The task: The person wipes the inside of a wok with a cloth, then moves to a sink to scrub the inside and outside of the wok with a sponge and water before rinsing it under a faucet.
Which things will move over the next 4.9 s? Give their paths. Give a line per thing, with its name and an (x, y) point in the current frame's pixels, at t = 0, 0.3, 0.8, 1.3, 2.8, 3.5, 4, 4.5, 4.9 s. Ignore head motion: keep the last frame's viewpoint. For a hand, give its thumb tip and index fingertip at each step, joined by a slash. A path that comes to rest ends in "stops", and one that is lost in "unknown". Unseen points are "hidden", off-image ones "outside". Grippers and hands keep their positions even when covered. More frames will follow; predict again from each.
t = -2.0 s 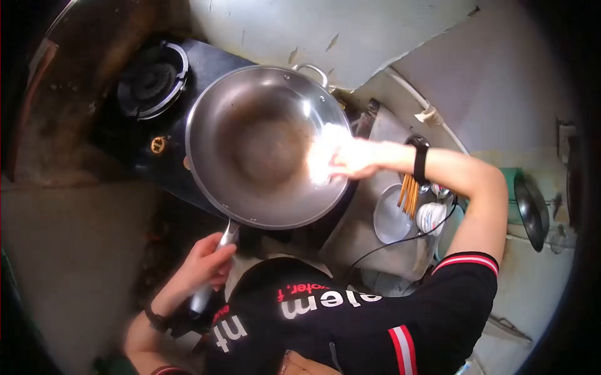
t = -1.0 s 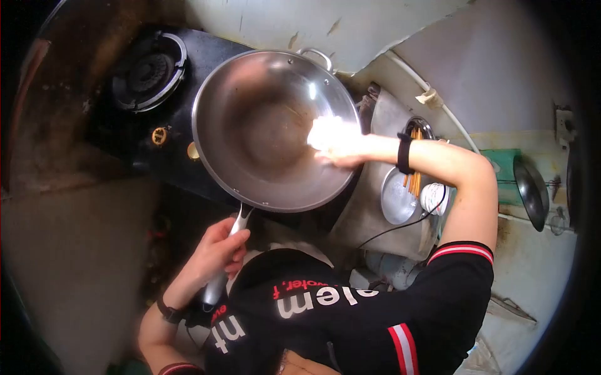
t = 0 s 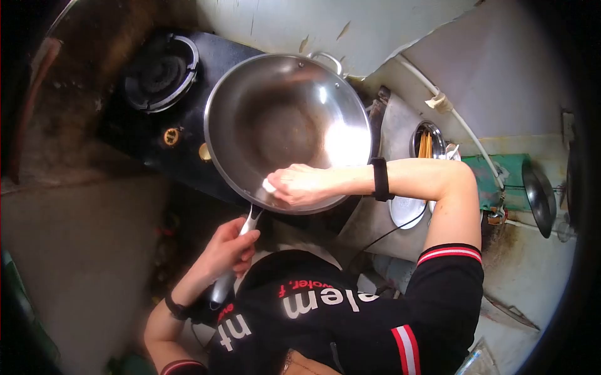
crumpled white wiping tissue: (270, 186) (297, 80) (287, 138) (293, 172) (277, 129) (278, 181) (233, 172) (220, 158) (238, 125)
right hand: (291, 191)/(281, 185) (302, 87)/(300, 86) (298, 140)/(290, 138) (303, 172)/(296, 168) (285, 132)/(287, 125) (288, 175)/(280, 173) (245, 168)/(236, 170) (229, 154)/(222, 152) (251, 124)/(244, 122)

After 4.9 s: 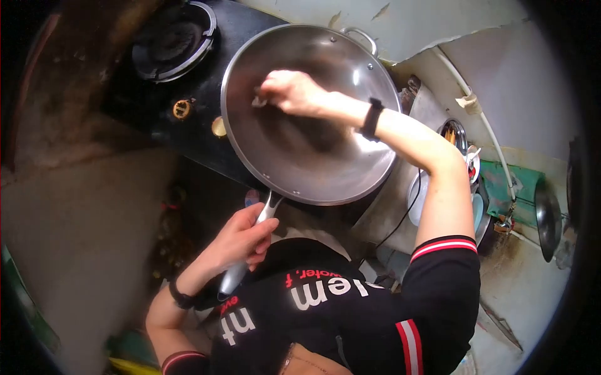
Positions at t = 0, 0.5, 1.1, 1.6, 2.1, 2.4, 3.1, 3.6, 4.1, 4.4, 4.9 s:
steel wok with long handle: (310, 115) (311, 114) (313, 113) (317, 111) (321, 113) (327, 114) (336, 122) (339, 126) (328, 129) (326, 124) (327, 124)
crumpled white wiping tissue: (259, 100) (266, 128) (275, 117) (315, 78) (356, 53) (387, 100) (359, 104) (318, 166) (327, 168) (343, 71) (308, 126)
right hand: (274, 101)/(266, 97) (284, 124)/(275, 127) (289, 115)/(281, 115) (325, 78)/(324, 78) (359, 57)/(363, 54) (398, 104)/(393, 102) (368, 115)/(364, 109) (332, 178)/(317, 170) (337, 182)/(327, 177) (350, 94)/(337, 80) (324, 136)/(312, 134)

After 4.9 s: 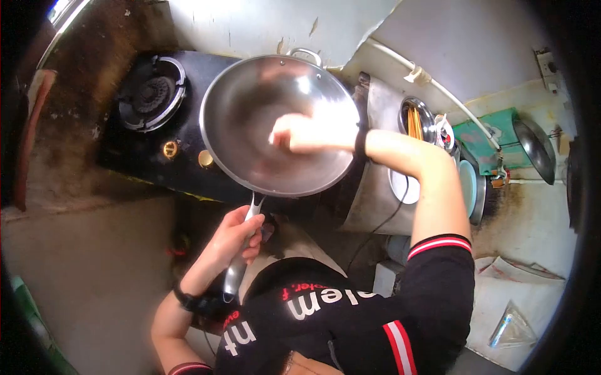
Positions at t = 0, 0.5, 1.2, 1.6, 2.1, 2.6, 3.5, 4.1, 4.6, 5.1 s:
steel wok with long handle: (280, 126) (286, 132) (312, 133) (413, 188) (322, 131) (284, 111) (457, 183) (479, 195) (488, 194) (489, 194)
crumpled white wiping tissue: (274, 139) (275, 183) (423, 258) (427, 295) hidden hidden hidden hidden hidden hidden
dark steel wool scourer: hidden hidden hidden hidden hidden hidden hidden hidden (470, 218) (475, 205)
left hand: (263, 217)/(258, 224) (265, 215)/(261, 224) (299, 204)/(304, 214) (384, 222)/(381, 224) (246, 256)/(233, 266) (238, 168)/(240, 182) (446, 238)/(443, 243) (484, 230)/(481, 234) (485, 217)/(484, 218) (485, 212)/(484, 211)
right hand: (289, 143)/(280, 144) (285, 184)/(272, 183) (425, 261)/(423, 256) (427, 296)/(427, 295) (417, 290)/(415, 287) (457, 240)/(454, 239) (460, 200)/(465, 189) (456, 210)/(456, 201) (470, 211)/(472, 206) (479, 203)/(475, 198)

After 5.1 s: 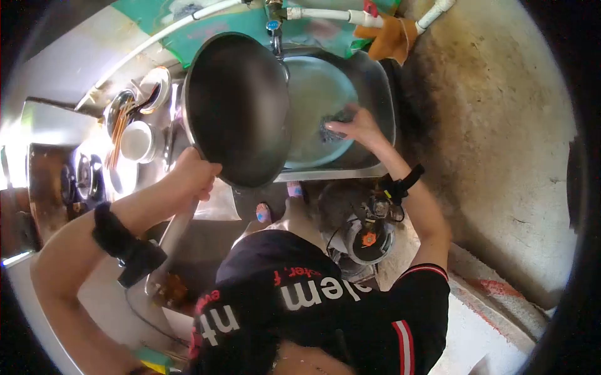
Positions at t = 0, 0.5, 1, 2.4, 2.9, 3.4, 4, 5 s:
steel wok with long handle: (237, 111) (241, 124) (236, 119) (244, 115) (242, 117) (242, 121) (238, 119) (243, 117)
dark steel wool scourer: (333, 128) (231, 163) (212, 118) (303, 121) (211, 141) (237, 112) (261, 89) (211, 146)
left hand: (222, 165)/(214, 165) (229, 172)/(224, 174) (225, 171)/(218, 176) (234, 165)/(228, 169) (232, 171)/(224, 177) (234, 179)/(224, 187) (225, 181)/(218, 183) (217, 180)/(203, 176)
right hand: (328, 122)/(338, 113) (232, 169)/(224, 166) (210, 135)/(201, 106) (311, 134)/(294, 124) (207, 162)/(195, 133) (205, 79)/(226, 69) (272, 109)/(257, 95) (209, 156)/(207, 144)

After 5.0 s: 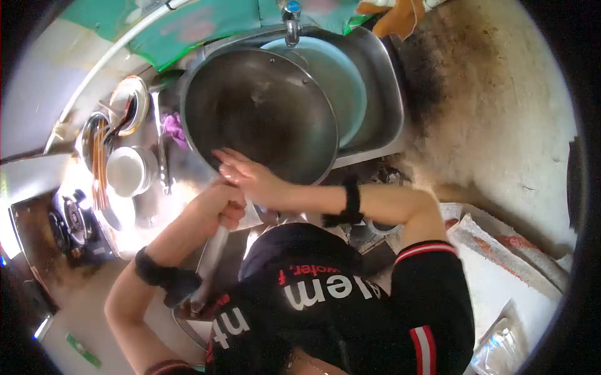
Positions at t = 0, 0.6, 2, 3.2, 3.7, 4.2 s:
dark steel wool scourer: (225, 159) (214, 109) hidden (289, 79) (284, 77) (279, 74)
left hand: (246, 199)/(230, 199) (245, 185)/(229, 196) (258, 189)/(242, 200) (249, 186)/(243, 198) (262, 192)/(250, 202) (256, 190)/(246, 198)
right hand: (228, 173)/(218, 157) (208, 131)/(204, 97) (226, 57)/(245, 39) (303, 98)/(280, 92) (204, 99)/(215, 80) (295, 98)/(273, 87)

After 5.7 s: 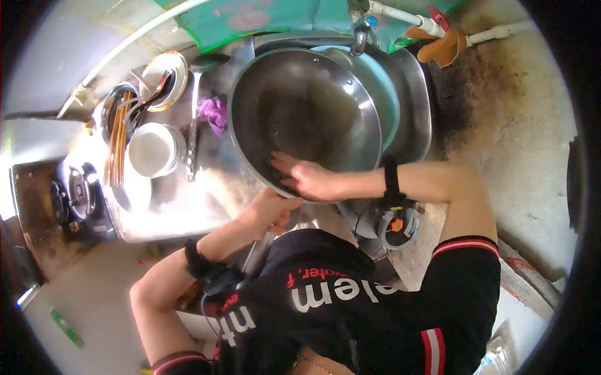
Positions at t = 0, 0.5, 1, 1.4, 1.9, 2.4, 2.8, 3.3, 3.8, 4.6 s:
dark steel wool scourer: (283, 169) (283, 99) (284, 162) (290, 150) (299, 101) (318, 110) (318, 117) (301, 139) (307, 126) (281, 170)
right hand: (283, 177)/(269, 152) (278, 108)/(272, 87) (290, 180)/(273, 160) (298, 165)/(281, 145) (302, 112)/(292, 90) (326, 116)/(310, 94) (321, 139)/(309, 114) (315, 160)/(296, 135) (315, 143)/(299, 119) (297, 186)/(272, 164)

